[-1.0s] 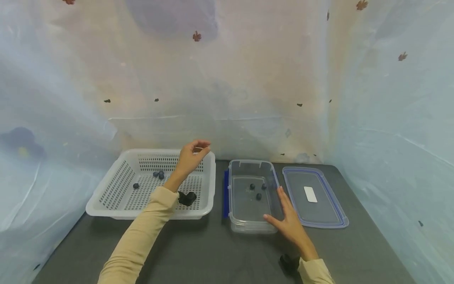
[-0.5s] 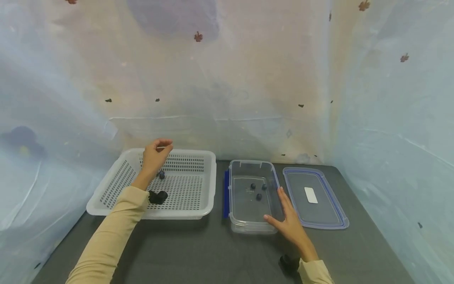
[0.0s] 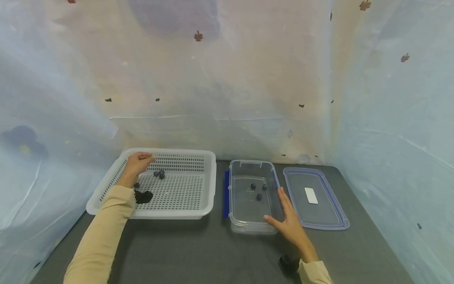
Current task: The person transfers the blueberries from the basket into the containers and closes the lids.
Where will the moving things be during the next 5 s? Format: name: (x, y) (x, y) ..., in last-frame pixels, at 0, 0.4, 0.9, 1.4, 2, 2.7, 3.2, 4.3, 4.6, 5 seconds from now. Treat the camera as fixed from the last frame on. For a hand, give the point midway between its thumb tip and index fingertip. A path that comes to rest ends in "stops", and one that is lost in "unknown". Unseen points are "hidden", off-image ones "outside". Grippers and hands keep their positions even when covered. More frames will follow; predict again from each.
blueberry: (137, 185) (137, 185) (137, 185) hidden hidden (156, 169) (172, 154) (243, 147) (257, 155) (261, 160)
left hand: (149, 156) (141, 167) (138, 178) (138, 183) (141, 187) (151, 171) (168, 154) (240, 148) (254, 156) (261, 162)

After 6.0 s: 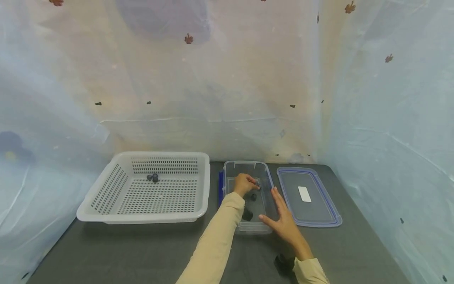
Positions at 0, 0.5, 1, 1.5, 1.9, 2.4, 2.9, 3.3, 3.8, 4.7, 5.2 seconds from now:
blueberry: (258, 184) (257, 192) stops
left hand: (255, 187) (253, 191) (253, 192) (257, 182) (254, 171) (241, 153) (209, 143) (183, 147) (161, 160) (152, 180) (150, 183)

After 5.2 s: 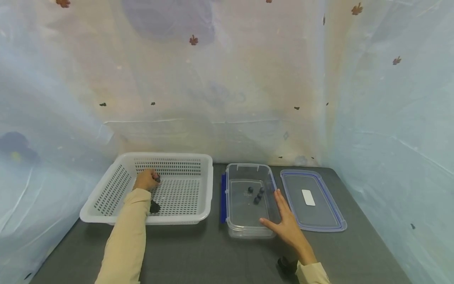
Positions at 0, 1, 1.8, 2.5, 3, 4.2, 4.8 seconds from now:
blueberry: hidden (162, 176) (175, 155) (222, 146) (251, 151) (260, 182) (258, 191)
left hand: (153, 184) (156, 178) (169, 156) (217, 148) (246, 153) (256, 183) (254, 191)

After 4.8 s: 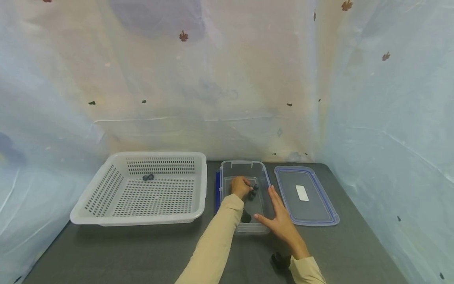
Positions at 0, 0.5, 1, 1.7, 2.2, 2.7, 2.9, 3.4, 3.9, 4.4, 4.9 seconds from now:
left hand: (249, 188) (249, 186) (257, 170) (254, 155) (229, 142) (197, 137) (184, 138) (160, 143) (146, 152) (139, 167) (140, 177)

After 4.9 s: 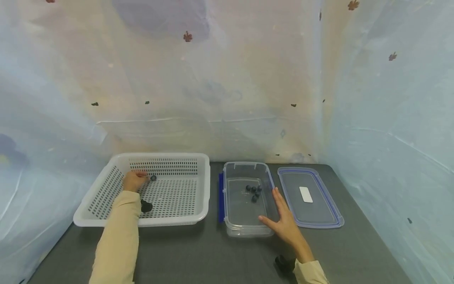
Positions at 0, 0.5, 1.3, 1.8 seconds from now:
blueberry: (148, 179) (149, 180) (151, 162) (168, 153)
left hand: (143, 178) (144, 182) (148, 163) (163, 153)

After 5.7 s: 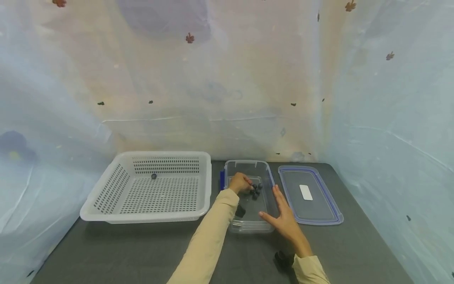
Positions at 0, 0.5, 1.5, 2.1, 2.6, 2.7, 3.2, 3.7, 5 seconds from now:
blueberry: (154, 176) (154, 176) (154, 176) (154, 176) (154, 176) (154, 176) (154, 176) (155, 177) (190, 140)
left hand: (249, 188) (257, 170) (199, 149) (165, 157) (153, 167) (151, 169) (151, 176) (153, 181) (186, 143)

